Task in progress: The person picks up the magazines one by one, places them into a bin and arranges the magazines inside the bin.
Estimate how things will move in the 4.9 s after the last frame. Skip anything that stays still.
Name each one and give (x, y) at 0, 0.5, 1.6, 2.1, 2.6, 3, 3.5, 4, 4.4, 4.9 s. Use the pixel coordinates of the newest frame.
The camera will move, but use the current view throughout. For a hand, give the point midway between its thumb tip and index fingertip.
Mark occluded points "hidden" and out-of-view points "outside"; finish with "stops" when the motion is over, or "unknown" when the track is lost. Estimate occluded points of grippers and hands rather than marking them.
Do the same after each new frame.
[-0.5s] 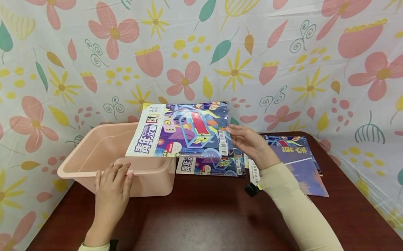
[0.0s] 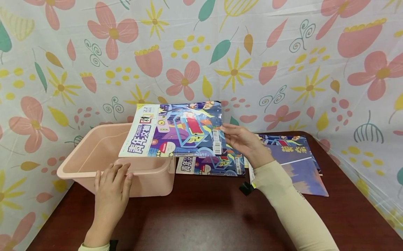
colorful purple magazine with white title strip: (175, 129) (175, 129) (176, 129) (177, 130) (179, 131) (174, 132) (169, 132) (162, 135) (157, 136) (154, 137)
right hand: (230, 126) (230, 126) (228, 125) (226, 125) (224, 125) (218, 127) (212, 127) (205, 127) (200, 128) (194, 129)

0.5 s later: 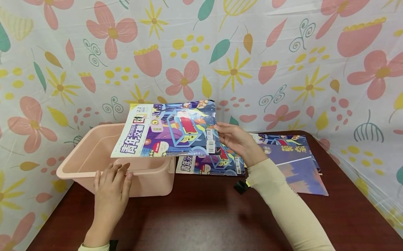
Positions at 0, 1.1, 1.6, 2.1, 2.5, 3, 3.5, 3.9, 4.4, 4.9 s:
colorful purple magazine with white title strip: (168, 128) (169, 129) (170, 129) (172, 130) (167, 132) (162, 132) (155, 134) (150, 136) (147, 137) (146, 139)
left hand: (137, 169) (152, 169) (158, 169) (163, 170) stops
right hand: (224, 125) (222, 124) (220, 124) (218, 125) (213, 126) (206, 126) (199, 126) (194, 128) (188, 129) (183, 128)

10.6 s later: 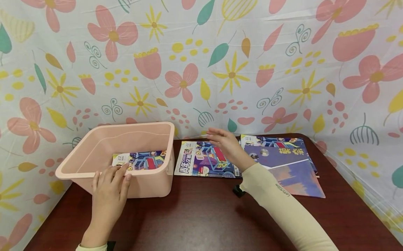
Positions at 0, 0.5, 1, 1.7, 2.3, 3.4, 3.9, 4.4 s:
right hand: (216, 132) (234, 133) (249, 135) (267, 138) (279, 141) unknown

